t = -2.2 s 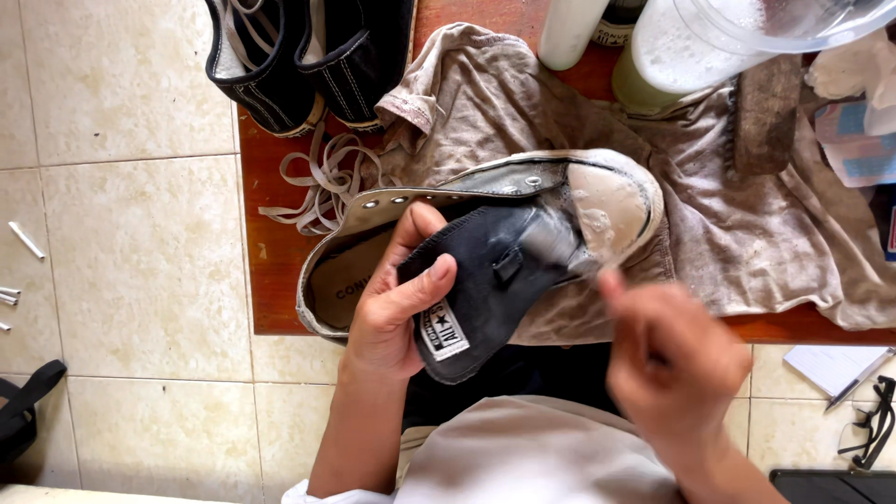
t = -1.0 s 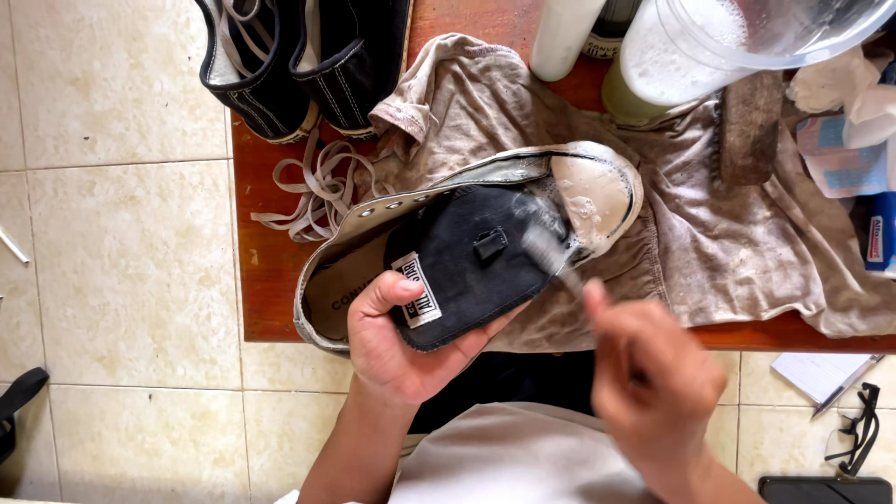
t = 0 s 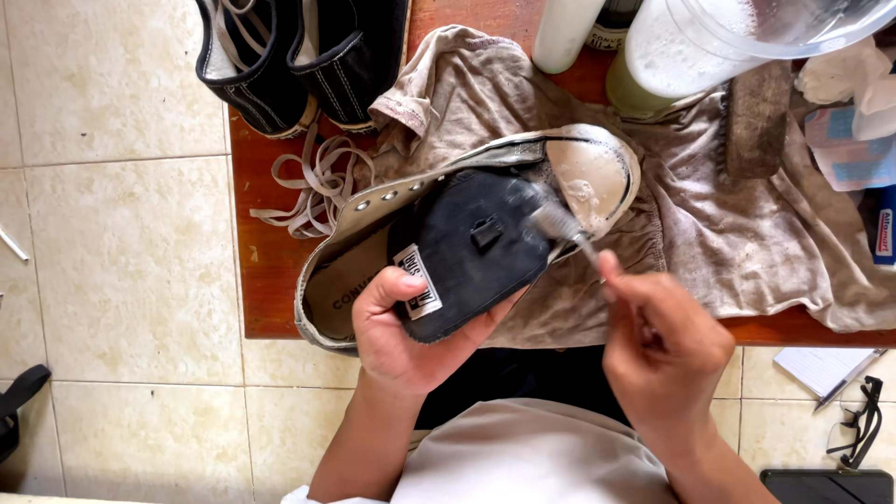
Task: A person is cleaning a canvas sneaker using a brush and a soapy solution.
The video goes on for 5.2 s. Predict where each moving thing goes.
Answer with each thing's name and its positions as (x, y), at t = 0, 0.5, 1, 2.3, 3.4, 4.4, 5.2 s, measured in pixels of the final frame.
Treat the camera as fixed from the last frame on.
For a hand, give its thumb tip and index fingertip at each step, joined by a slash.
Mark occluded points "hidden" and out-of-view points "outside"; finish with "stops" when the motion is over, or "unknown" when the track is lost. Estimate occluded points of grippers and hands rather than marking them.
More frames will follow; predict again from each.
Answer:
clear plastic toothbrush: (594, 262) (611, 258) (591, 269) (587, 261) (542, 293) (556, 278) (554, 304)
left hand: (419, 280)/(478, 215) (520, 303)/(469, 199) (421, 234)/(424, 156) (417, 256)/(437, 169) (414, 260)/(439, 172) (419, 273)/(525, 244) (416, 279)/(486, 209)
right hand: (608, 289)/(602, 281) (628, 280)/(617, 263) (603, 294)/(602, 289) (583, 294)/(587, 315) (569, 307)/(565, 314) (570, 303)/(571, 309) (573, 312)/(577, 322)

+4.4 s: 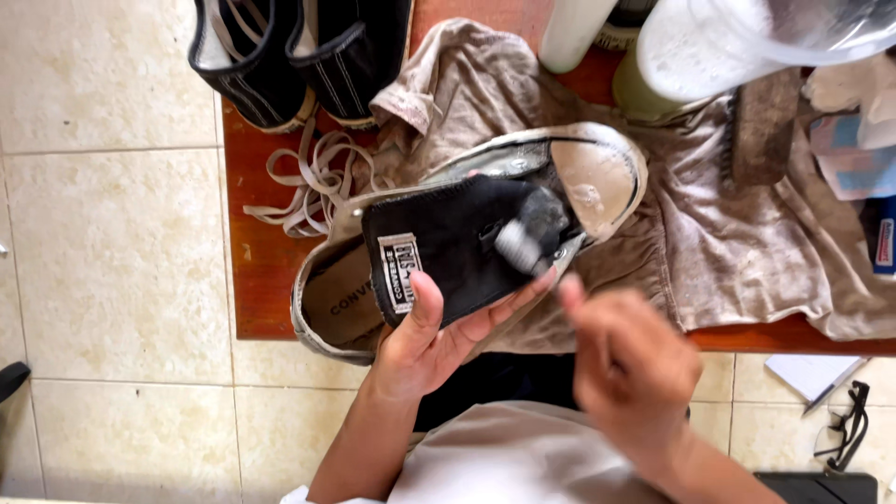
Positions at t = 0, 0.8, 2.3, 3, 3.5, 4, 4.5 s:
clear plastic toothbrush: (559, 284) (556, 310) (583, 258) (587, 265) (583, 282) (587, 238) (537, 275)
left hand: (420, 279)/(527, 249) (418, 285)/(488, 213) (435, 333)/(543, 288) (433, 358)/(486, 287) (443, 281)/(485, 215) (435, 273)/(439, 298) (429, 300)/(427, 324)
right hand: (572, 310)/(573, 316) (575, 319)/(580, 330) (577, 293)/(584, 322) (593, 292)/(599, 300) (597, 294)/(601, 299) (606, 269)/(580, 257) (580, 282)/(553, 271)

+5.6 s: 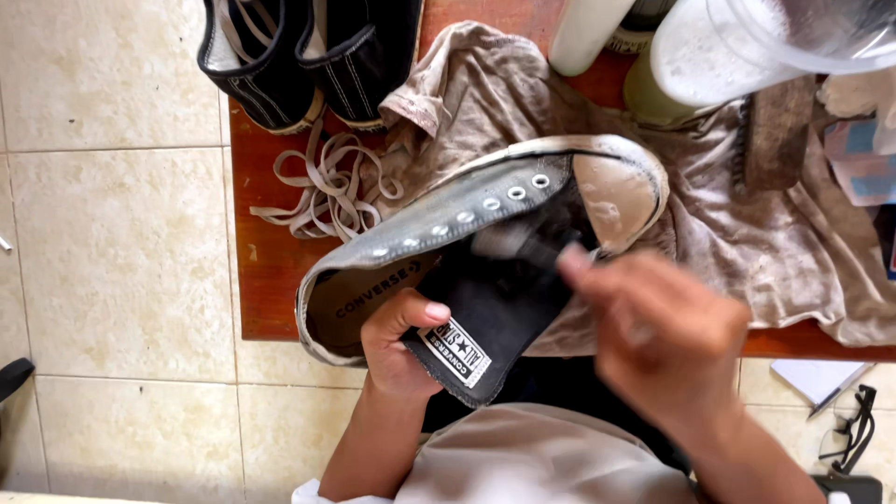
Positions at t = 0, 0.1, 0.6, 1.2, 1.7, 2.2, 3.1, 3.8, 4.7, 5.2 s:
clear plastic toothbrush: (557, 260) (571, 237) (592, 224) (583, 234) (583, 237) (538, 293) (574, 288) (600, 262) (564, 301) (612, 245)
left hand: (433, 304)/(436, 325) (434, 302)/(435, 332) (432, 300)/(439, 329) (436, 304)/(443, 336) (436, 310)/(442, 336) (439, 321)/(442, 324) (424, 304)/(447, 314) stops
right hand: (597, 268)/(575, 279) (597, 262)/(569, 268) (594, 251)/(590, 268) (585, 265)/(580, 278) (605, 266)/(585, 261) (583, 297)/(560, 293) (602, 294)/(602, 308) (594, 292)/(603, 313) (586, 307)/(582, 321) (609, 274)/(613, 299)

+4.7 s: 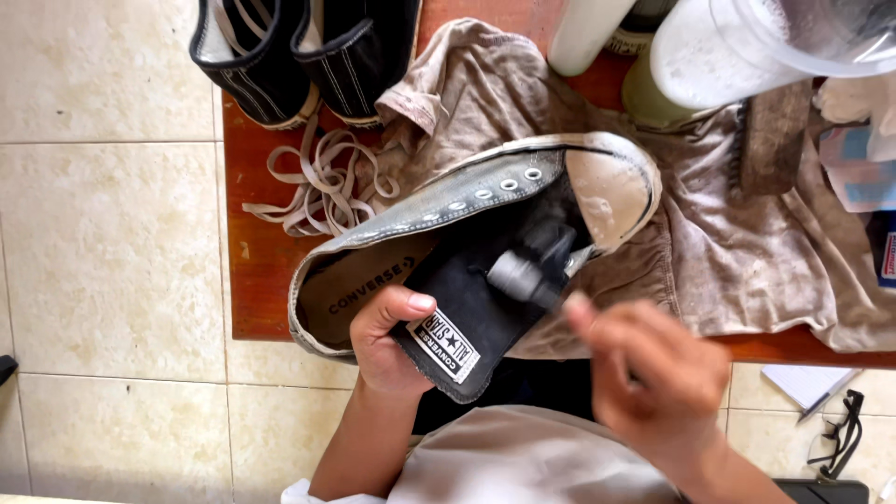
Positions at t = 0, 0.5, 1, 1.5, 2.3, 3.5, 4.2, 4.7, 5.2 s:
gray canvas sneaker with black tongue: (473, 245) (472, 244) (473, 247) (475, 246) (472, 247) (451, 246) (480, 250) stops
clear plastic toothbrush: (563, 304) (612, 247) (603, 250) (627, 232) (606, 246) (735, 257) outside outside outside
clear plastic cup of soapy solution: (736, 48) (736, 48) (736, 48) (736, 48) (736, 48) (736, 48) outside (787, 12) (769, 40)
left hand: (422, 297)/(440, 313) (422, 298)/(438, 316) (427, 305)/(446, 331) (429, 307)/(448, 335) (431, 306)/(447, 335) (448, 294)/(467, 292) (648, 178)/(862, 42) (629, 202)/(815, 106) (617, 219)/(793, 141)
right hand: (585, 310)/(581, 325) (608, 277)/(612, 303) (638, 276)/(616, 273) (657, 244)/(650, 251) (625, 264)/(616, 260) (716, 277)/(755, 243) outside outside outside

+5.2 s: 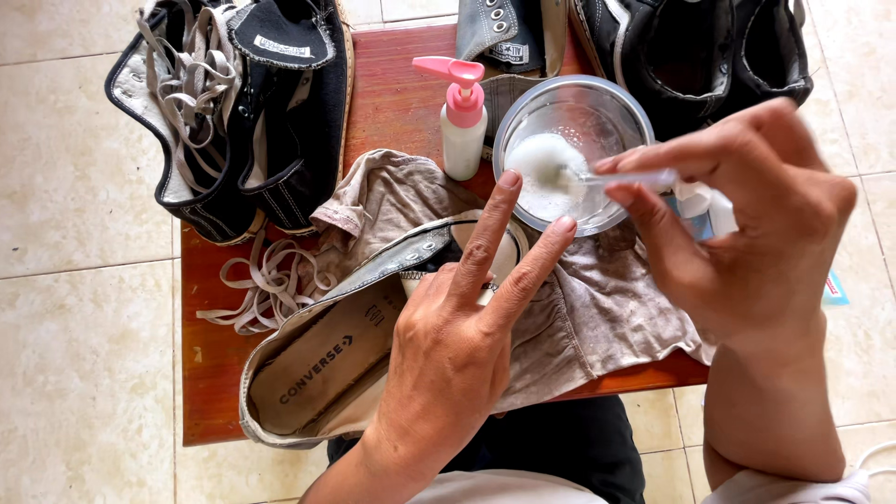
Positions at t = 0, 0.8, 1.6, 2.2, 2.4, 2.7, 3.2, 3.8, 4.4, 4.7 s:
gray canvas sneaker with black tongue: (381, 322) (381, 322) (381, 332) (394, 321) stops
clear plastic toothbrush: (616, 179) (709, 229) (596, 300) (437, 407) (481, 353) (468, 374) (507, 348) (483, 356) (468, 394) (459, 402)
left hand: (484, 289)/(565, 227) (480, 357)/(408, 265) (366, 378)/(362, 324) (359, 359)/(400, 323) (362, 362)/(400, 328) (361, 365)/(402, 326) (362, 369)/(402, 326) (363, 370)/(397, 328) stops
right hand: (607, 174)/(614, 170) (735, 265)/(776, 258) (615, 313)/(611, 306) (482, 410)/(453, 393) (501, 379)/(482, 363) (491, 395)/(475, 383) (497, 381)/(504, 402) (497, 390)/(482, 382) (489, 398)/(480, 397) (495, 398)/(479, 398)

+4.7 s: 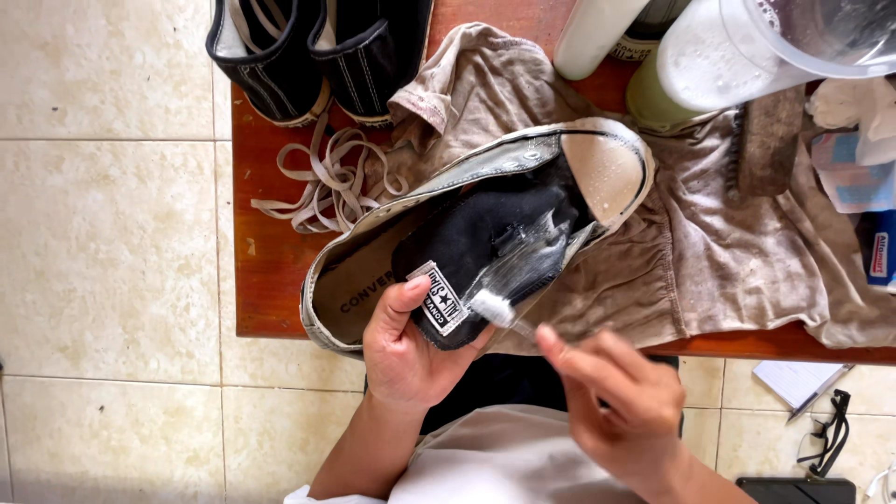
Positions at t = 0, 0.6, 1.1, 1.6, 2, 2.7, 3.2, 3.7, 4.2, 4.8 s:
clear plastic toothbrush: (535, 336) (539, 316) (552, 264) (583, 234) (565, 253) (521, 276) (487, 309) (529, 265) (569, 255) (573, 258)
left hand: (424, 284)/(462, 245) (425, 285)/(471, 242) (429, 290)/(477, 240) (429, 290)/(476, 247) (427, 290)/(474, 243) (432, 299)/(475, 252) (432, 302)/(472, 266) (423, 303)/(462, 259) stops
right hand: (575, 338)/(563, 336) (574, 329)/(562, 316) (575, 301)/(555, 283) (580, 277)/(575, 275) (590, 303)/(570, 281) (567, 288)/(537, 272) (560, 313)/(514, 297) (568, 303)/(533, 281) (578, 297)/(560, 295) (582, 297)/(562, 289)

